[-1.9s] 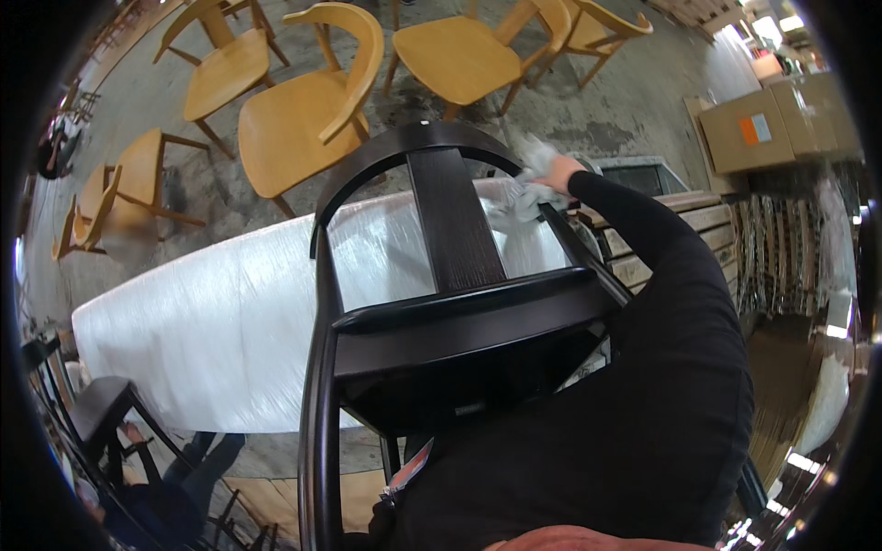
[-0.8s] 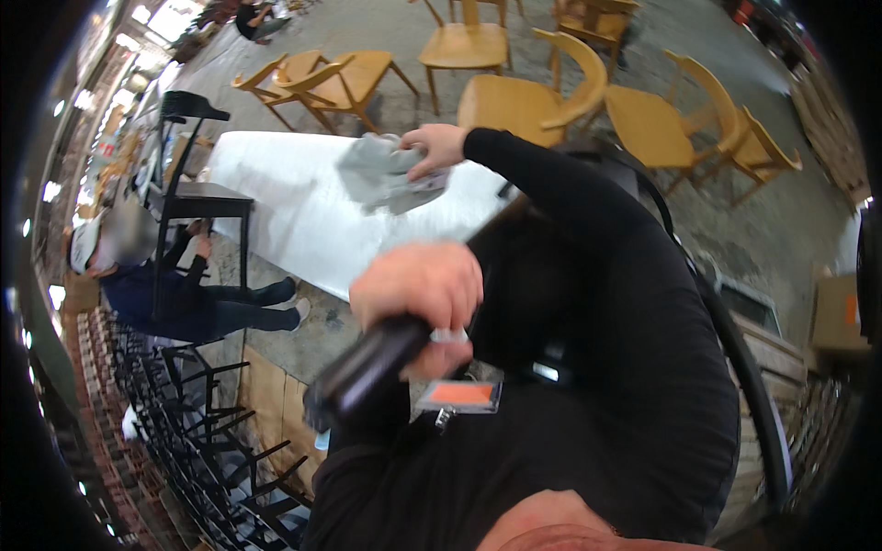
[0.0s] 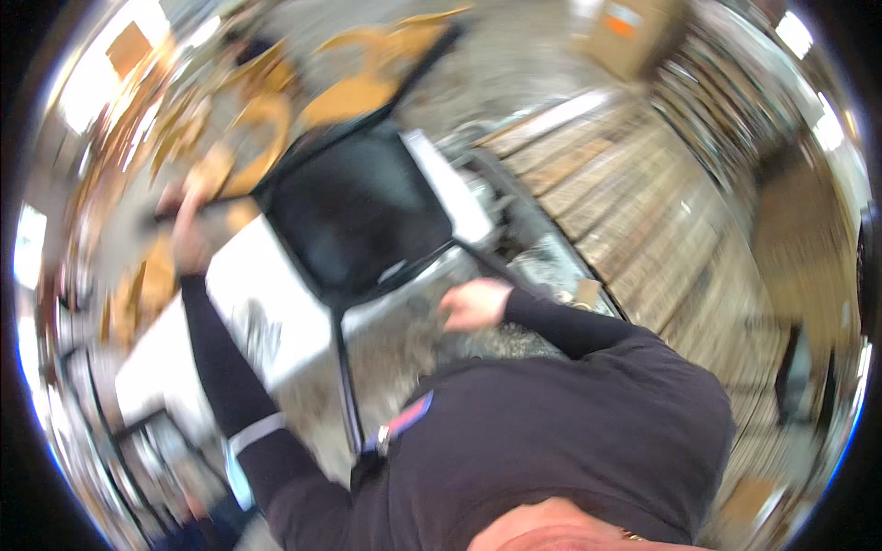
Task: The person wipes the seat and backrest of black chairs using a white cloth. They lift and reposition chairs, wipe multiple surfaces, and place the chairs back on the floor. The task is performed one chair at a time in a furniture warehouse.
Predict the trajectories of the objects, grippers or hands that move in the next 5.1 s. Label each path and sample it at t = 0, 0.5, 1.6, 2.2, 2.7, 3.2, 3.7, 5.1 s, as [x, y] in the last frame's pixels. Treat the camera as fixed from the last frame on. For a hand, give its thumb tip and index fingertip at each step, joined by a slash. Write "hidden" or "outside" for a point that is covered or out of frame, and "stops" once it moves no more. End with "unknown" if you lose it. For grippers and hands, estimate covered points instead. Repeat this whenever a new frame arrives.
black wooden chair: [354, 214] [368, 224] [302, 231] [325, 194] [364, 200] [380, 197] [411, 215] [734, 166]
left hand: [198, 201]/[198, 187] [184, 168]/[182, 173] [219, 183]/[212, 187] [246, 204]/[233, 193] [274, 180]/[271, 186] [274, 150]/[280, 161] [257, 154]/[279, 149] unknown
right hand: [452, 329]/[448, 313] [397, 369]/[396, 350] [356, 306]/[360, 298] [289, 258]/[302, 234] [287, 249]/[302, 228] [299, 240]/[323, 220] [369, 232]/[403, 218] [731, 205]/[730, 198]

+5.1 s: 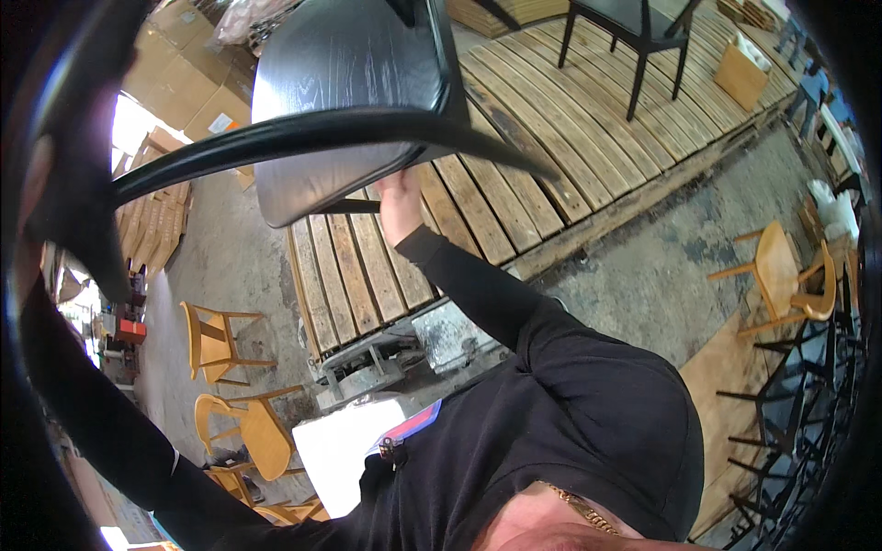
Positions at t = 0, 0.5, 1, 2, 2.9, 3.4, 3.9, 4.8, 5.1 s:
black wooden chair: [351, 110] [386, 108] [394, 100] [359, 97] [358, 88] [372, 70] [356, 83] hidden hidden
right hand: [391, 157]/[386, 143] [352, 205]/[346, 208] [454, 128]/[457, 134] [391, 54]/[393, 51] [385, 63]/[389, 58] [386, 71]/[392, 60] [388, 77]/[384, 77] [591, 468]/[589, 451] [555, 452]/[537, 444]

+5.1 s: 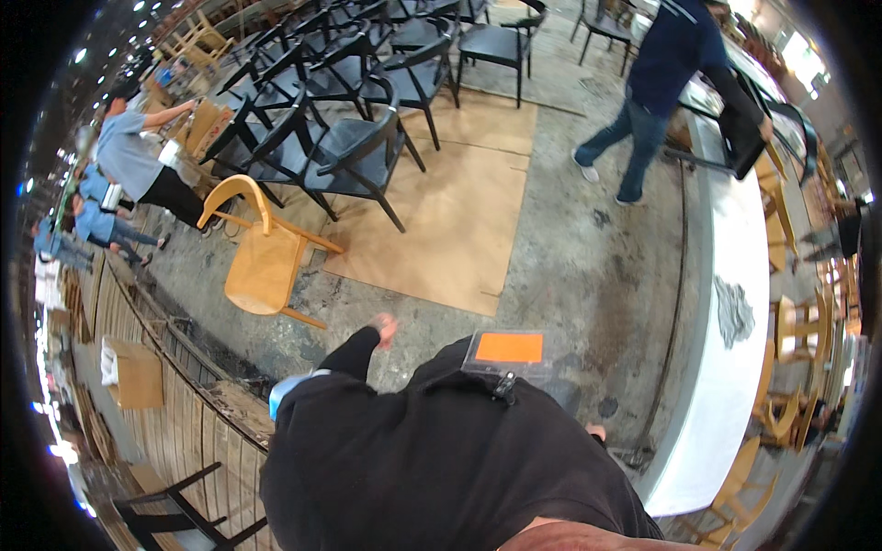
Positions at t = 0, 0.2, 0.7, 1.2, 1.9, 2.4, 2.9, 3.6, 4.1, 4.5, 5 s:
black wooden chair: [356, 156] [356, 156] [356, 156] [355, 162] [389, 177] [393, 184] [464, 180] [702, 244] [760, 383] [752, 435] [805, 402]
left hand: [404, 326]/[394, 342] [377, 332]/[374, 347] [364, 165]/[357, 147] [375, 169]/[367, 167] [355, 131]/[346, 136] [369, 126]/[362, 127] [439, 103]/[441, 100] [671, 127]/[679, 126] [733, 288]/[729, 304] [714, 356]/[714, 371] [820, 313]/[817, 314]
right hand: [586, 406]/[589, 417] [555, 351]/[561, 363] [499, 199]/[506, 200] [378, 133]/[397, 139] [464, 156]/[478, 154] [483, 173]/[500, 174] [559, 276]/[576, 286] unknown

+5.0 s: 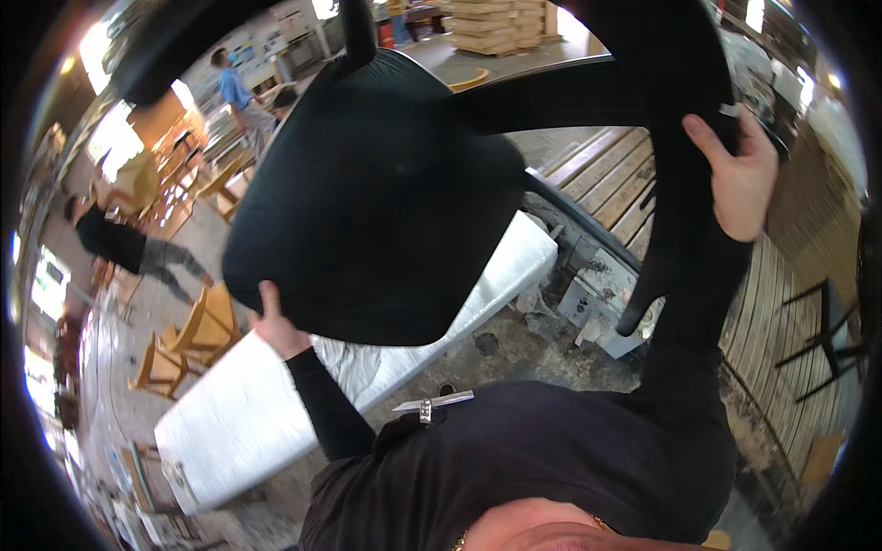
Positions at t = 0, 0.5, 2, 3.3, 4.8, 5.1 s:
black wooden chair: [375, 207] [279, 228] [338, 316] [410, 234] [443, 208] [449, 214]
left hand: [266, 282]/[264, 277] [181, 239]/[178, 235] [321, 344]/[326, 350] [476, 214]/[430, 213] [601, 175]/[599, 170] [605, 191]/[605, 178]
right hand: [688, 121]/[699, 102] [539, 155]/[540, 159] [415, 170]/[420, 164] [348, 104]/[340, 92] [571, 106]/[527, 100] [619, 182]/[605, 163]

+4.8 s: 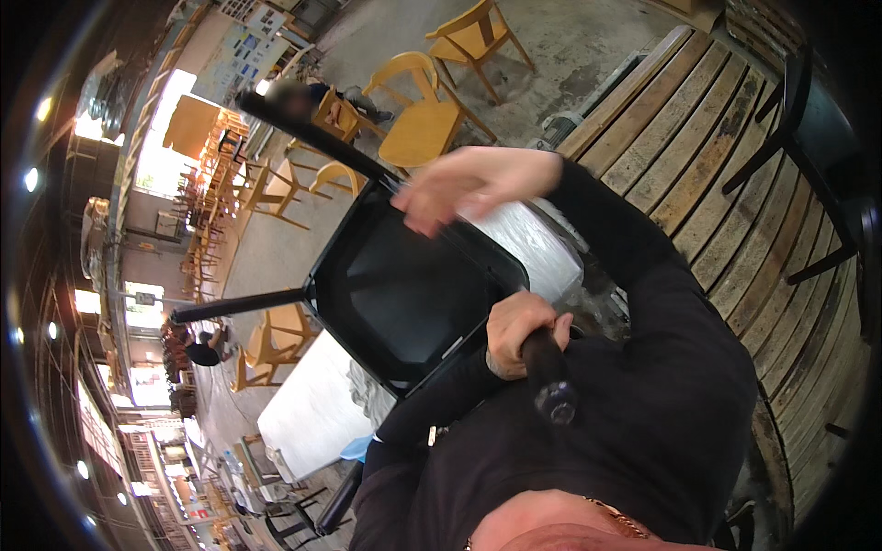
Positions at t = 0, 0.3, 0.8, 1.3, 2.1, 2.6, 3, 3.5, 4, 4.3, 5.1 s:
white cloth: [367, 390] [367, 390] [367, 390] [367, 390] [367, 390] [367, 390] [367, 390] [368, 388] [377, 403] [438, 467] [436, 415]
black wooden chair: [407, 282] [410, 298] [412, 305] [408, 299] [422, 293] [422, 295] [423, 296] [411, 300] [416, 303] [416, 303] [431, 286]
left hand: [566, 314]/[551, 322] [581, 324]/[577, 313] [503, 429]/[490, 425] [355, 483]/[359, 485] [431, 460]/[421, 451] [423, 468]/[424, 451] [432, 473]/[431, 456] [392, 396]/[373, 387] [389, 387]/[394, 389] [439, 476]/[448, 467] [395, 499]/[394, 474]
right hand: [472, 224]/[406, 205] [544, 402]/[515, 380] [534, 319]/[535, 316] [544, 390]/[542, 394] [570, 381]/[572, 378] [574, 373]/[577, 368] [578, 376]/[580, 371] [587, 380]/[584, 364] [592, 370]/[602, 349] [464, 472]/[447, 424] [446, 415]/[425, 414]

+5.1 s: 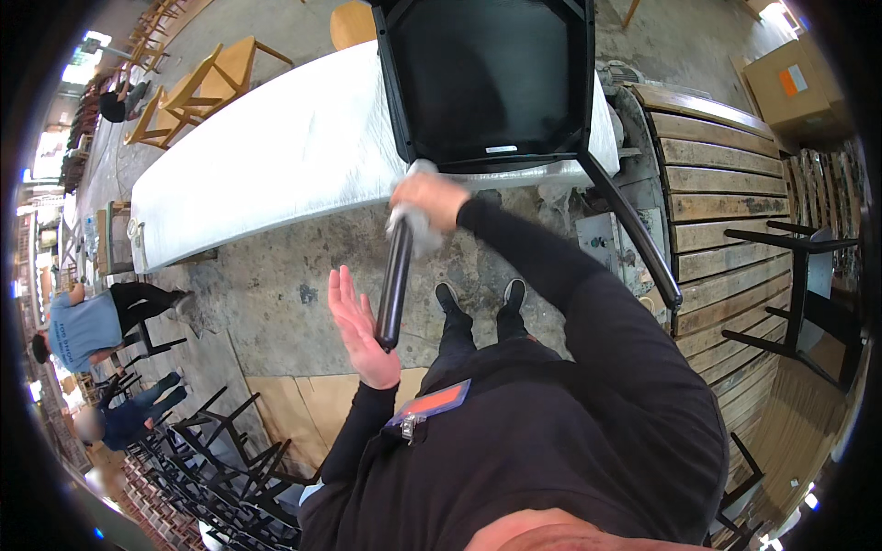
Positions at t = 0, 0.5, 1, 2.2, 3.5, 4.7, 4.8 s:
white cloth: [416, 214] [396, 245] [398, 277] [412, 279] [625, 245] [601, 228] [622, 282]
left hand: [333, 318]/[332, 273] [389, 341]/[349, 278] [385, 341]/[351, 282] [403, 324]/[368, 267] [403, 307]/[408, 293] [382, 313]/[390, 300] [386, 311]/[395, 297]
right hand: [418, 223]/[396, 207] [412, 237]/[395, 230] [407, 278]/[388, 269] [397, 246]/[394, 243] [608, 220]/[626, 187] [610, 227]/[594, 222] [641, 271]/[626, 256]

